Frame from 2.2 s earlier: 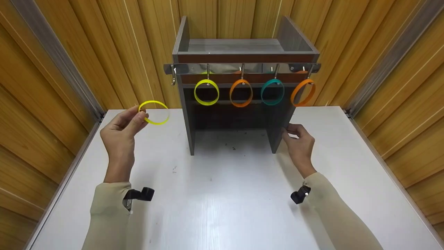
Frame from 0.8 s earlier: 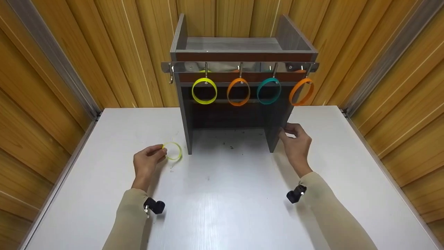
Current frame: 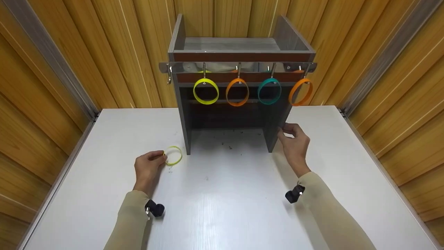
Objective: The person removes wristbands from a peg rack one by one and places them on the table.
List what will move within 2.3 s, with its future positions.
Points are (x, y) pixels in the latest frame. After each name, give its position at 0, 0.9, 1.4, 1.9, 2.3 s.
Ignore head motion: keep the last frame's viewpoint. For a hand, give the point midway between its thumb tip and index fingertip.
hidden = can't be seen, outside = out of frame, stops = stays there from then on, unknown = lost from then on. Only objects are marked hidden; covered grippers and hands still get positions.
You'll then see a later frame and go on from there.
left hand: (168, 157) (171, 145) (179, 131) (187, 116) (192, 104)

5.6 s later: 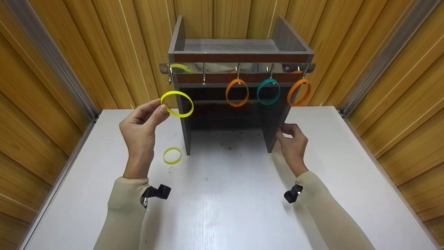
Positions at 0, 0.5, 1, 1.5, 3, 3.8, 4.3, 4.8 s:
yellow wristband: (177, 104) (168, 112) (162, 122) (156, 133) (153, 155) stops
left hand: (167, 107) (159, 114) (153, 124) (149, 136) (148, 159) (155, 147) (173, 129) (192, 122)

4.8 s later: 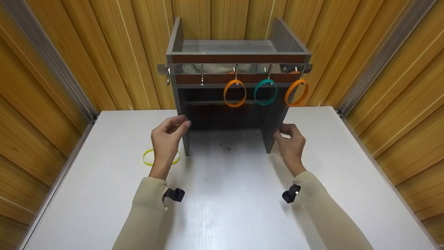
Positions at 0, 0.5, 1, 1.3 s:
left hand: (190, 122) (205, 116) (219, 107) (224, 103)

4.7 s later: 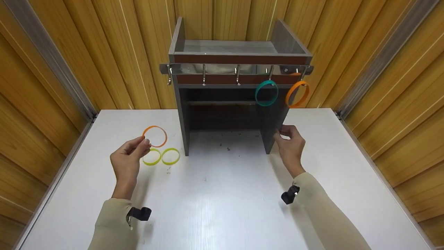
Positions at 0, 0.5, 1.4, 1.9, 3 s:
orange wristband: (155, 136) (141, 146) (131, 157) (133, 157) hidden
left hand: (149, 140) (136, 150) (126, 161) (129, 162) (148, 143)

